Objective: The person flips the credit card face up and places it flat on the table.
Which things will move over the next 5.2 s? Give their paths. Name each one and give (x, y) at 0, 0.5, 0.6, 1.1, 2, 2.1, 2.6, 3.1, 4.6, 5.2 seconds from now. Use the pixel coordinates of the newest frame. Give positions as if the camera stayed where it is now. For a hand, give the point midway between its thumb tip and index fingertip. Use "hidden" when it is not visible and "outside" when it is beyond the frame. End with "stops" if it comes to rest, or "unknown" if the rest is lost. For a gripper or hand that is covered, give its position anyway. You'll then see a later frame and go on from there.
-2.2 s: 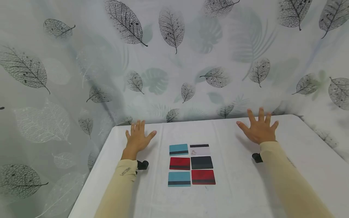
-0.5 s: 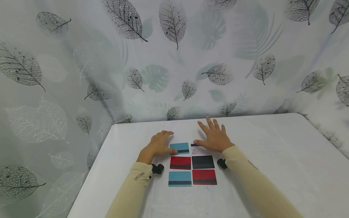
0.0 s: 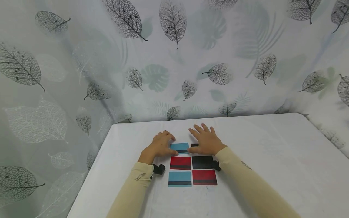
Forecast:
light blue credit card: (179, 148) (179, 147) (179, 147) (180, 147) (180, 147) (180, 147) (180, 148) (180, 148) (179, 142) (180, 140)
left hand: (178, 147) (178, 148) (178, 148) (178, 147) (178, 148) (177, 149) (178, 149) (178, 148) (179, 142) (181, 140)
right hand: (190, 140) (188, 146) (188, 147) (188, 147) (186, 148) (186, 148) (187, 150) (185, 148) (183, 147) (183, 146)

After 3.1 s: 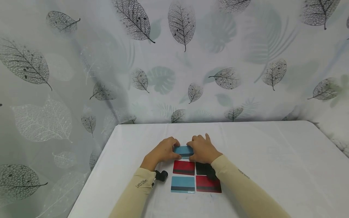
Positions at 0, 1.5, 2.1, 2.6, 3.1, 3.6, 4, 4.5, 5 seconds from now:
light blue credit card: (184, 151) (183, 145) (184, 144) (184, 144) (184, 144) (184, 146) stops
left hand: (182, 152) (183, 145) (185, 143) (187, 143) (188, 144) (189, 146) (189, 148) (187, 149) (186, 150)
right hand: (190, 152) (187, 151) (187, 150) (188, 146) (189, 140) (189, 144) (189, 146) stops

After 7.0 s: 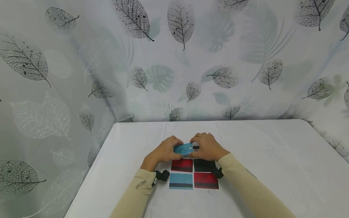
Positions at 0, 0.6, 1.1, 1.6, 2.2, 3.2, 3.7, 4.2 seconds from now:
light blue credit card: (184, 149) (185, 151) (186, 151) (186, 152) (187, 153) (194, 158) stops
pale pink credit card: (196, 148) (196, 148) (196, 148) (196, 148) hidden (204, 152) stops
left hand: (184, 151) (185, 151) (186, 152) (186, 152) (186, 152) (202, 153) (201, 151) (200, 150)
right hand: (192, 149) (193, 151) (193, 152) (193, 153) (193, 153) (206, 153) stops

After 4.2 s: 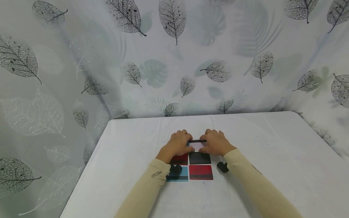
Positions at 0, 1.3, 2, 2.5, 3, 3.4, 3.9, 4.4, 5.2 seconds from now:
light blue credit card: (187, 151) (187, 151) (185, 152) (185, 152) (184, 146) (183, 144) (186, 142) stops
left hand: (195, 145) (196, 143) (189, 147) (186, 154) (185, 148) (186, 148) (191, 143) (195, 141) (197, 136)

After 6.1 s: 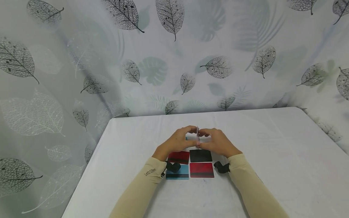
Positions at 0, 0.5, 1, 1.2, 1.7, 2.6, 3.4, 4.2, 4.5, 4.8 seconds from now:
pale pink credit card: (198, 137) (199, 136) (200, 136) (199, 138) (205, 138) (202, 137) (202, 139) (200, 149) stops
left hand: (200, 136) (201, 138) (198, 138) (198, 138) (199, 138) (196, 140) (197, 141) (189, 143) (185, 150) (183, 155)
right hand: (198, 139) (199, 139) (201, 135) (201, 136) (203, 137) (205, 139) (206, 140) (204, 142) (201, 144) (198, 147)

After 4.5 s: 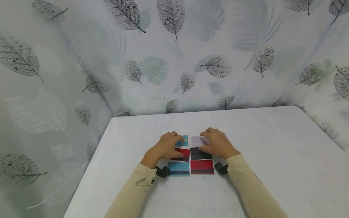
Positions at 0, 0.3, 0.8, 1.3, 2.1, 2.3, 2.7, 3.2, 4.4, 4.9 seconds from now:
red credit card: (182, 154) (182, 154) (182, 154) (181, 154) (180, 153) (179, 153) (180, 152) (180, 151) (179, 150) (178, 148)
left hand: (186, 148) (183, 153) (181, 154) (180, 154) (179, 154) (179, 154) (180, 154) (180, 153) (179, 152) (178, 150)
right hand: (201, 142) (199, 145) (195, 149) (188, 153) (184, 155) stops

